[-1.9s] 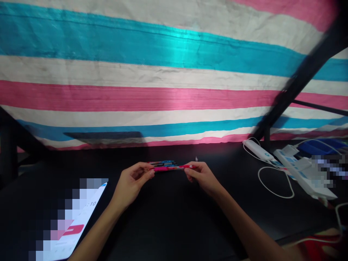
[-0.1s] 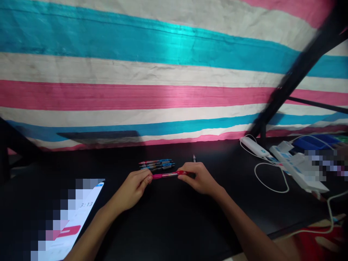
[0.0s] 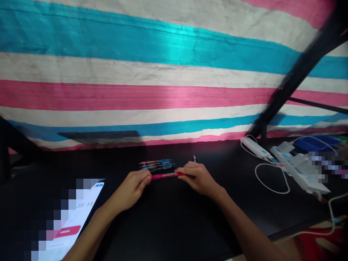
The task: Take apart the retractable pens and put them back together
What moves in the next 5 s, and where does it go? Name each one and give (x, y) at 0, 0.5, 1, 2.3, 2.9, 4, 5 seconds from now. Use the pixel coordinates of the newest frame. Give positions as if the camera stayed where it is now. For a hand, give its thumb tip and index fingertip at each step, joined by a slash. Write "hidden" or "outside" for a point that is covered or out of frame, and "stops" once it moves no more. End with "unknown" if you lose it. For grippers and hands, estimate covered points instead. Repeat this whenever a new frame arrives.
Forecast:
pink retractable pen: (167, 175) (169, 174) (169, 172) (169, 172) (169, 172) (167, 167) (165, 166)
left hand: (153, 176)/(147, 187) (153, 176)/(154, 180) (152, 175)/(149, 184) (153, 174)/(153, 181) (153, 175)/(154, 180) (148, 171)/(148, 178) (146, 170)/(145, 178)
right hand: (180, 178)/(173, 175) (179, 171)/(179, 178) (183, 164)/(178, 171) (180, 170)/(178, 163) (180, 170)/(179, 169) (187, 165)/(187, 163) (189, 164)/(189, 161)

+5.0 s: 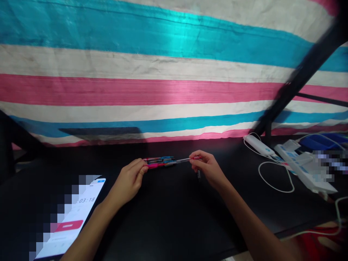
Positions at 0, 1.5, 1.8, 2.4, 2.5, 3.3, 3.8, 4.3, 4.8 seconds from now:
pink retractable pen: (166, 164) (172, 173) (171, 172) (171, 173) (172, 173) (176, 177) (171, 171) (203, 164) (211, 171)
left hand: (147, 168)/(147, 175) (157, 174)/(161, 169) (157, 174)/(160, 170) (158, 174)/(161, 169) (158, 174)/(161, 170) (154, 178)/(165, 172) (150, 174)/(159, 168) (169, 185)/(172, 176) (162, 177)/(165, 176)
right hand: (190, 161)/(191, 159) (182, 166)/(183, 181) (181, 169)/(181, 178) (180, 173)/(181, 174) (181, 171)/(180, 174) (183, 170)/(183, 181) (184, 169)/(186, 172) (212, 143)/(209, 150) (218, 145)/(221, 157)

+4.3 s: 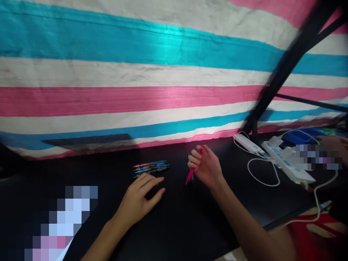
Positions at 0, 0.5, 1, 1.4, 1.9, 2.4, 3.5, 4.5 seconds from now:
pink retractable pen: (194, 166) (202, 172) (199, 175) (199, 175) (202, 168) (197, 167) (191, 161) (191, 161)
grey retractable pen: (154, 170) (154, 170) (154, 170) (154, 170) (154, 170) (152, 174) (161, 175) (162, 175)
left hand: (161, 191)/(165, 181) (155, 182)/(158, 181) (152, 181)/(154, 177) (148, 180)/(149, 175) (145, 180)/(147, 177) (141, 180)/(142, 176) (155, 183)/(156, 178) (151, 177)/(151, 173)
right hand: (202, 146)/(199, 152) (207, 147)/(211, 158) (202, 150)/(207, 161) (202, 151)/(207, 161) (205, 145)/(202, 152) (195, 161)/(196, 150) (172, 176)/(169, 167) (174, 172)/(174, 174)

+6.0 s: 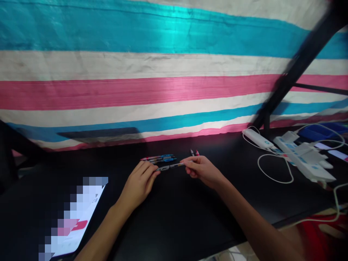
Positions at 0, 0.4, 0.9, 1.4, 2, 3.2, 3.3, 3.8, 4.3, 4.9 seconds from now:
left hand: (158, 173)/(159, 170) (162, 176)/(166, 168) (157, 174)/(163, 174) (156, 173)/(159, 175) (155, 170)/(160, 167) (155, 169)/(155, 166) (154, 168)/(154, 166) (156, 170)/(155, 168) (156, 170)/(155, 169) (151, 167)/(151, 165)
right hand: (184, 163)/(182, 165) (183, 160)/(186, 167) (179, 167)/(178, 168) (178, 171)/(176, 161) (180, 163)/(178, 167) (181, 168)/(182, 162) (181, 162)/(180, 156) (179, 162)/(179, 167) (179, 165)/(178, 161) (184, 162)/(184, 159)

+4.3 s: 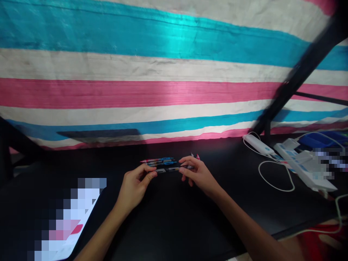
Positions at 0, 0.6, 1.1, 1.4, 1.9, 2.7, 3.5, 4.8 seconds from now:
left hand: (157, 173)/(156, 171) (152, 169)/(151, 167) (150, 168)/(148, 166) (150, 168)/(148, 166) (156, 173)/(154, 169) (158, 175)/(156, 173) (157, 174)/(156, 173) (162, 175)/(165, 179)
right hand: (180, 169)/(179, 164) (186, 165)/(186, 162) (188, 163)/(188, 161) (188, 164)/(187, 161) (183, 171)/(183, 166) (182, 166)/(182, 177) (179, 178)/(180, 167) (185, 173)/(186, 166)

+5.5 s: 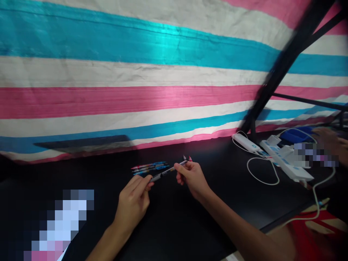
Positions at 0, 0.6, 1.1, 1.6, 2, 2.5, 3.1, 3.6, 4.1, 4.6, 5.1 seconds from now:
grey retractable pen: (167, 171) (173, 172) (196, 168) (198, 171) (198, 172) (198, 169) (200, 167) (198, 166) (195, 165) stops
blue retractable pen: (151, 170) (151, 170) (151, 170) (151, 170) (151, 170) (151, 170) (151, 170) (151, 170) (157, 173) (155, 178) (154, 175)
left hand: (149, 184)/(156, 178) (170, 187)/(169, 201) (164, 191)/(168, 191) (160, 187)/(161, 189) (160, 188)/(161, 189) (160, 187)/(161, 190) (159, 187)/(161, 189) (145, 180)/(146, 172) (148, 177)/(151, 174) (165, 189)/(168, 184) (148, 176)/(149, 171)
right hand: (175, 164)/(177, 172) (175, 160)/(179, 169) (198, 146)/(199, 158) (199, 147)/(204, 159) (198, 146)/(203, 159) (200, 144)/(202, 159) (200, 142)/(199, 155) (200, 146)/(198, 150) (189, 155)/(188, 153) (170, 183)/(160, 173) (169, 177)/(171, 181)

